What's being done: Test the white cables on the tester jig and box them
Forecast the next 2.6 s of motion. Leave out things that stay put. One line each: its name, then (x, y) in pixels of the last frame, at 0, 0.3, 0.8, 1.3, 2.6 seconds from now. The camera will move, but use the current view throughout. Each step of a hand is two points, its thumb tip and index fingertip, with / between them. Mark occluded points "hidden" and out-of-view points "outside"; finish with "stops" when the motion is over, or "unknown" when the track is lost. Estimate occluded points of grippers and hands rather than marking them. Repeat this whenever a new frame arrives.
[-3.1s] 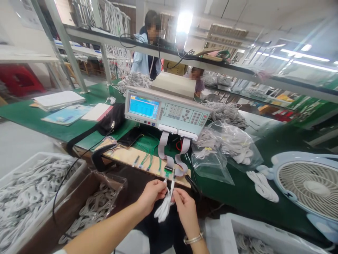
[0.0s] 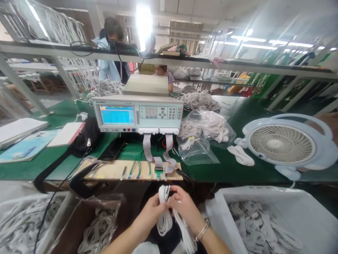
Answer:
coiled white cable: (164, 212) (168, 202) (164, 220) (169, 204) (166, 202)
coiled white cable: (185, 234) (184, 231) (182, 226) (180, 221) (176, 210)
left hand: (171, 204)/(173, 198) (171, 201)/(169, 184) (165, 196)/(167, 196) (159, 188)/(158, 191) (155, 177)/(161, 184)
right hand: (169, 200)/(168, 193) (173, 198)/(175, 199) (171, 203)/(170, 199) (166, 187)/(164, 185) (165, 182)/(165, 189)

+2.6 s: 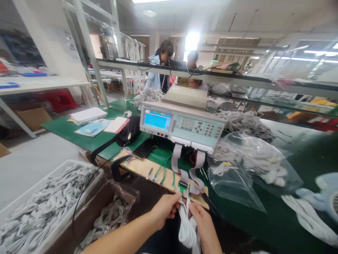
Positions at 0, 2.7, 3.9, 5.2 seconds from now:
coiled white cable: (196, 243) (182, 231) (183, 216) hidden
left hand: (179, 193)/(183, 203) (182, 216)/(177, 219) (181, 200)/(179, 204) (151, 238)/(150, 237)
right hand: (189, 203)/(187, 210) (187, 223)/(184, 220) (189, 210)/(187, 206) outside

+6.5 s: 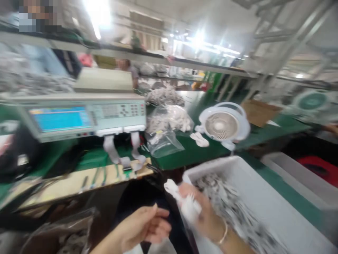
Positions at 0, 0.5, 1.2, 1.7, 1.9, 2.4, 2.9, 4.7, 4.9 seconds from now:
coiled white cable: (173, 190) (127, 202) (135, 196) (134, 205) (134, 202) (138, 195) (134, 195) (127, 198) (127, 197)
coiled white cable: (191, 209) (147, 219) (147, 214) (147, 211) (147, 210) (149, 206) (150, 203) hidden (144, 199)
left hand: (157, 204)/(167, 214) (126, 191)/(130, 192) (139, 203)/(137, 183) (131, 185)/(137, 190) (131, 185)/(132, 190) (124, 181)/(125, 186) (127, 180)/(128, 185) (130, 176)/(133, 179) (130, 178)/(133, 183)
right hand: (184, 203)/(179, 197) (144, 192)/(138, 200) unknown

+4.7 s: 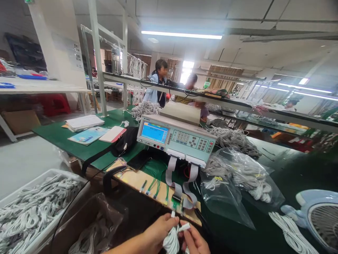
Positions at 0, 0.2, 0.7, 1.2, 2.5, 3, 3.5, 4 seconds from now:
coiled white cable: (172, 240) (172, 240) (173, 246) (176, 243) (99, 234) hidden hidden hidden
coiled white cable: hidden outside outside hidden outside (175, 253) (177, 253) (181, 246)
left hand: (180, 216)/(180, 221) (179, 218)/(179, 226) (176, 221)/(177, 228) (174, 213)/(174, 219) outside/(149, 245) outside/(182, 245) (178, 244)/(178, 231) (175, 228)/(175, 231)
right hand: (184, 230)/(181, 222) (183, 226)/(181, 227) (179, 223)/(178, 229) (181, 219)/(178, 223) (166, 224)/(161, 231) (186, 240)/(183, 234) (177, 239)/(179, 229) (183, 231)/(181, 229)

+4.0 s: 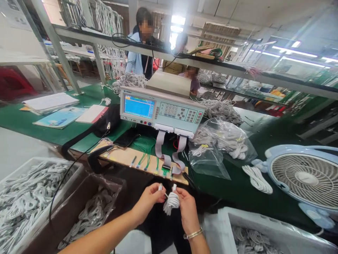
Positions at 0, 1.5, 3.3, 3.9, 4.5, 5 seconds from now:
coiled white cable: (171, 202) (165, 192) hidden hidden hidden hidden
coiled white cable: hidden hidden hidden (220, 231) (166, 207) (166, 207)
coiled white cable: hidden hidden hidden outside (183, 240) (181, 238)
left hand: (166, 190)/(166, 192) (164, 177)/(165, 181) unknown
right hand: (173, 190)/(172, 189) (170, 181)/(167, 183) outside (225, 244)/(228, 226) (176, 193)/(173, 187) (174, 196)/(172, 190)

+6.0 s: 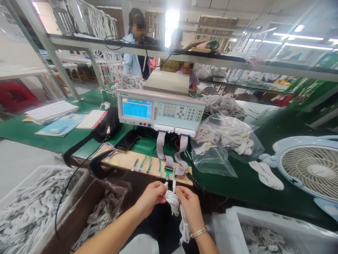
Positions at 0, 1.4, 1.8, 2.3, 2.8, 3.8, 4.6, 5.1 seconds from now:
coiled white cable: (184, 228) (184, 221) (178, 203) (161, 202) (164, 197) (170, 212) (170, 199) (172, 200)
left hand: (167, 185)/(164, 191) (167, 179)/(170, 185) (166, 175)/(171, 182) (168, 207)/(167, 191) (164, 194)/(166, 202) (174, 202)/(172, 196) (164, 184)/(163, 188) (168, 183)/(165, 189)
right hand: (176, 189)/(174, 188) (176, 185)/(175, 191) (170, 181)/(167, 183) (162, 201)/(160, 207) (146, 220)/(141, 219) (175, 199)/(173, 192) (173, 185)/(171, 186) (176, 192)/(174, 190)

